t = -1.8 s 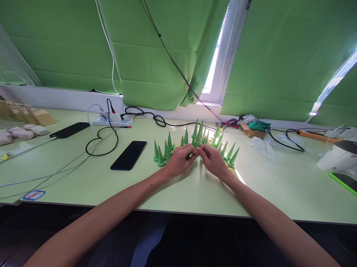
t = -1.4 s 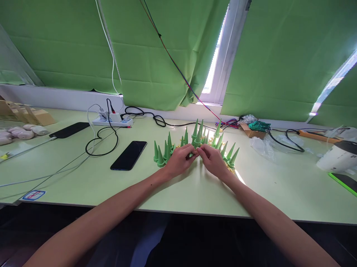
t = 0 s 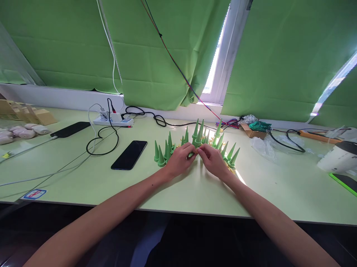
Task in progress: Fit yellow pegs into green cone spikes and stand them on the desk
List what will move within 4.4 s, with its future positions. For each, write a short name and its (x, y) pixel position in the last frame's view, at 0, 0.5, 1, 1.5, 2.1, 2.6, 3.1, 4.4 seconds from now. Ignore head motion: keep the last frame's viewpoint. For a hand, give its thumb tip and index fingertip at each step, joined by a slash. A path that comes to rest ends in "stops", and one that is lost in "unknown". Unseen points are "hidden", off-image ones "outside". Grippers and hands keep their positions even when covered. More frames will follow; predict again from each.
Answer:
right hand: (198, 150)/(200, 155) (199, 150)/(201, 157) (199, 151)/(203, 158) (198, 150)/(206, 160) (197, 151)/(202, 158) (198, 151)/(204, 160) stops

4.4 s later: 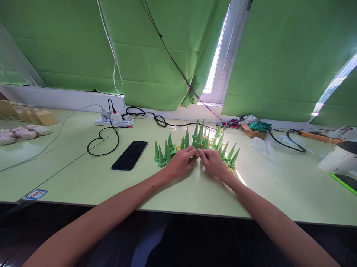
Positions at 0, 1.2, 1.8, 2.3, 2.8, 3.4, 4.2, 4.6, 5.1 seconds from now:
green cone spike: (192, 157) (191, 156) (191, 156) (191, 156) (191, 156) (194, 156) (201, 154) (201, 154) (202, 150)
left hand: (196, 156)/(195, 161) (194, 156)/(195, 159) (194, 155)/(194, 160) (193, 155)/(193, 160) (194, 157)/(194, 162) (195, 160)/(200, 155) (190, 158)/(195, 156) (191, 158)/(194, 156) (189, 150)/(190, 149)
right hand: (198, 150)/(206, 160) (200, 147)/(207, 158) (199, 148)/(206, 158) (199, 149)/(206, 158) (195, 155)/(198, 157) (198, 151)/(200, 157) (202, 145)/(203, 150) (202, 147)/(202, 144) (202, 147)/(202, 150)

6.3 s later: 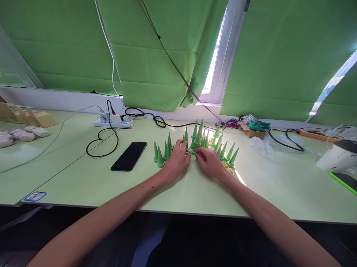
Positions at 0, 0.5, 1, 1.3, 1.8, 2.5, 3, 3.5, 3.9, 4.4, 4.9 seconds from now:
green cone spike: (184, 142) (189, 151) (188, 151) (189, 152) (189, 152) (193, 150) (194, 152) (194, 150) (193, 151) hidden hidden
small yellow peg: hidden (186, 166) (186, 166) (187, 166) (191, 164) (194, 157) (196, 153) (198, 148) stops
left hand: (190, 152)/(191, 145) (189, 144)/(193, 143) (187, 143)/(191, 142) (187, 144)/(192, 142) (187, 144)/(190, 141) (191, 152)/(197, 149) (192, 154)/(200, 147) (194, 152)/(199, 146) (196, 151)/(199, 150) (197, 152)/(199, 154) (196, 150)/(199, 154)
right hand: (196, 154)/(195, 157) (196, 156)/(194, 158) (188, 167)/(183, 169) (189, 168)/(186, 169) (190, 167)/(192, 166) (198, 164)/(194, 161) (197, 156)/(196, 155) (200, 148)/(200, 149) (205, 146)/(203, 146) (205, 145)/(203, 145) (200, 146)/(200, 150)

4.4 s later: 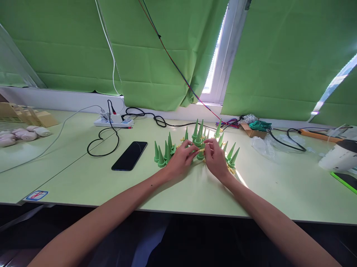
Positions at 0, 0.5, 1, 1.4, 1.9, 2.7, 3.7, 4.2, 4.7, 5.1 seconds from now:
left hand: (198, 152)/(199, 154) (196, 150)/(199, 154) (197, 151)/(199, 153) (195, 152)/(195, 141) (195, 151)/(194, 155) (195, 146)/(193, 149) (195, 147)/(194, 149) (197, 149)/(197, 152) (198, 151)/(198, 153) (198, 153)/(199, 154)
right hand: (206, 144)/(204, 145) (200, 146)/(200, 150) (200, 146)/(201, 152) (204, 145)/(206, 152) (202, 146)/(202, 152) (198, 149)/(199, 155) (198, 149)/(201, 156) (199, 148)/(204, 157) stops

